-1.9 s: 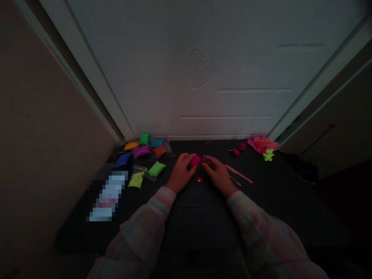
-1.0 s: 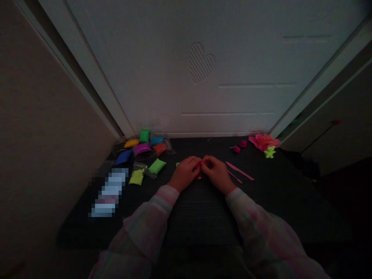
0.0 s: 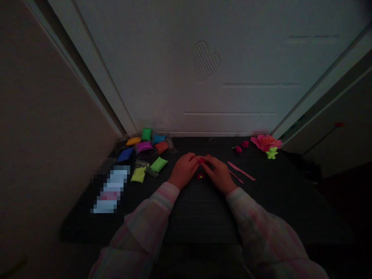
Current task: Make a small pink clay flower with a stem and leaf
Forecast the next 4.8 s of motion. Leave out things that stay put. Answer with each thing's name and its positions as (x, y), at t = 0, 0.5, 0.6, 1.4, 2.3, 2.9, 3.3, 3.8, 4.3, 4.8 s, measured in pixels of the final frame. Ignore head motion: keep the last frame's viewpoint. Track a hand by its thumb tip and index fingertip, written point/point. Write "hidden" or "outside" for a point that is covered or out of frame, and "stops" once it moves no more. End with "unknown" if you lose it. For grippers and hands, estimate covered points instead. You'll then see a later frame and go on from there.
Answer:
small pink clay piece: (203, 160) (203, 159) (203, 160) (229, 151) (213, 158) (211, 156) (210, 159) (210, 157) (206, 159) (207, 160)
left hand: (198, 164)/(201, 160) (199, 164)/(201, 159) (200, 164)/(202, 158) (198, 162)/(197, 161) (201, 166)/(201, 155) (200, 165)/(199, 154) (201, 165)/(199, 154) (200, 163)/(198, 154) (198, 162)/(198, 155) (187, 157)/(189, 152)
right hand: (202, 166)/(199, 160) (203, 163)/(201, 161) (202, 163)/(202, 161) (232, 147)/(232, 145) (211, 157)/(214, 156) (212, 156)/(210, 157) (208, 161)/(212, 158) (210, 158)/(210, 156) (208, 160)/(206, 158) (209, 158)/(211, 164)

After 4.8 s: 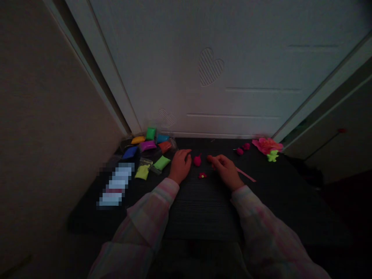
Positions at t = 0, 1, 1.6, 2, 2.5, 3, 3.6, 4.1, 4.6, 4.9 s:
pink plastic clay knife: (243, 173) (243, 173) (243, 173) (243, 173) (243, 173) (240, 171) (229, 192) (228, 195) stops
small pink clay piece: (209, 160) hidden hidden hidden (214, 186) stops
left hand: (189, 156)/(192, 151) (187, 157)/(189, 153) (190, 159)/(193, 156) (190, 160)/(194, 157) (192, 161)/(196, 158) (215, 196)/(212, 188) (215, 189)/(213, 188) stops
right hand: (211, 158)/(213, 164) (213, 205)/(210, 187) (213, 206)/(209, 186) (213, 200)/(210, 186) (217, 190)/(212, 184) (241, 172)/(241, 172) (230, 198)/(224, 189) (227, 201)/(219, 191) stops

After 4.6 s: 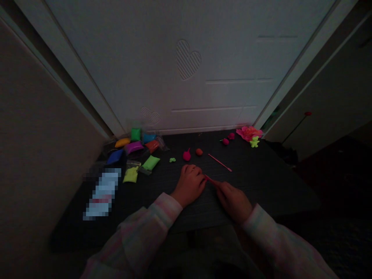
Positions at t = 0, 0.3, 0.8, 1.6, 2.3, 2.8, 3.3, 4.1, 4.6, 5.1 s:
pink plastic clay knife: (216, 184) (216, 184) (215, 184) (216, 186) (217, 183) (219, 180) (233, 160) stops
small pink clay piece: (206, 177) (206, 178) (206, 178) (206, 178) (205, 175) (205, 175) (205, 175) (204, 172) (207, 166) (208, 164)
small pink clay piece: hidden hidden hidden hidden (199, 170) (195, 167) (189, 158) (184, 157) stops
left hand: (206, 181)/(205, 180) (206, 181)/(205, 180) (202, 180)/(207, 178) (207, 182)/(206, 178) (201, 174)/(201, 173) (195, 169)/(195, 167) (190, 161)/(191, 157) (185, 158)/(188, 159) (186, 157)/(188, 157) (184, 156)/(185, 158)
right hand: (217, 189)/(210, 182) (217, 190)/(210, 183) (216, 191)/(209, 185) (216, 191)/(210, 187) (217, 187)/(213, 180) (220, 183)/(216, 177) (231, 159)/(231, 159) (205, 173)/(203, 173) (208, 167)/(205, 165) (210, 166)/(207, 164)

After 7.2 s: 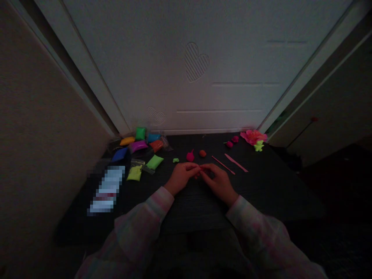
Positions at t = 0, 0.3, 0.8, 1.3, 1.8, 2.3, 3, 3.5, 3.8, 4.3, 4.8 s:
small pink clay piece: (201, 169) (201, 169) (209, 164) (204, 157) (197, 162) (212, 155) (206, 162) stops
small pink clay piece: (198, 168) (197, 168) (187, 161) (188, 159) (193, 162) (192, 162) (185, 158) (185, 157) stops
left hand: (201, 170)/(202, 171) (200, 168)/(199, 169) (189, 159)/(186, 159) (190, 161)/(188, 155) (196, 162)/(196, 162) (195, 164)/(194, 162) (188, 156)/(187, 160) (186, 157)/(188, 155) (182, 152)/(184, 162) (186, 156)/(188, 156) (182, 155)/(184, 152)
right hand: (201, 173)/(199, 168) (202, 171)/(202, 169) (209, 166)/(207, 164) (205, 160)/(204, 158) (197, 165)/(196, 164) (212, 154)/(212, 152) (207, 163)/(206, 162) stops

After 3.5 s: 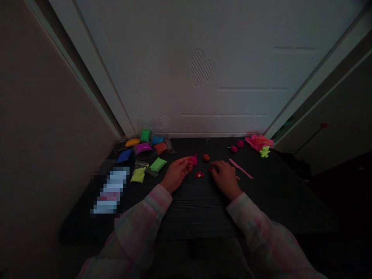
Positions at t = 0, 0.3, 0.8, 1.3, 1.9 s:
left hand: (190, 161)/(192, 159) (186, 156)/(188, 166) (190, 160)/(192, 160) (185, 158)/(188, 156) (183, 154)/(183, 162)

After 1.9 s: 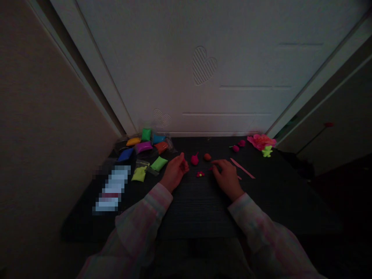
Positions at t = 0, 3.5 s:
small pink clay piece: (212, 165) (208, 175)
left hand: (184, 153)/(184, 161) (195, 190)/(199, 176)

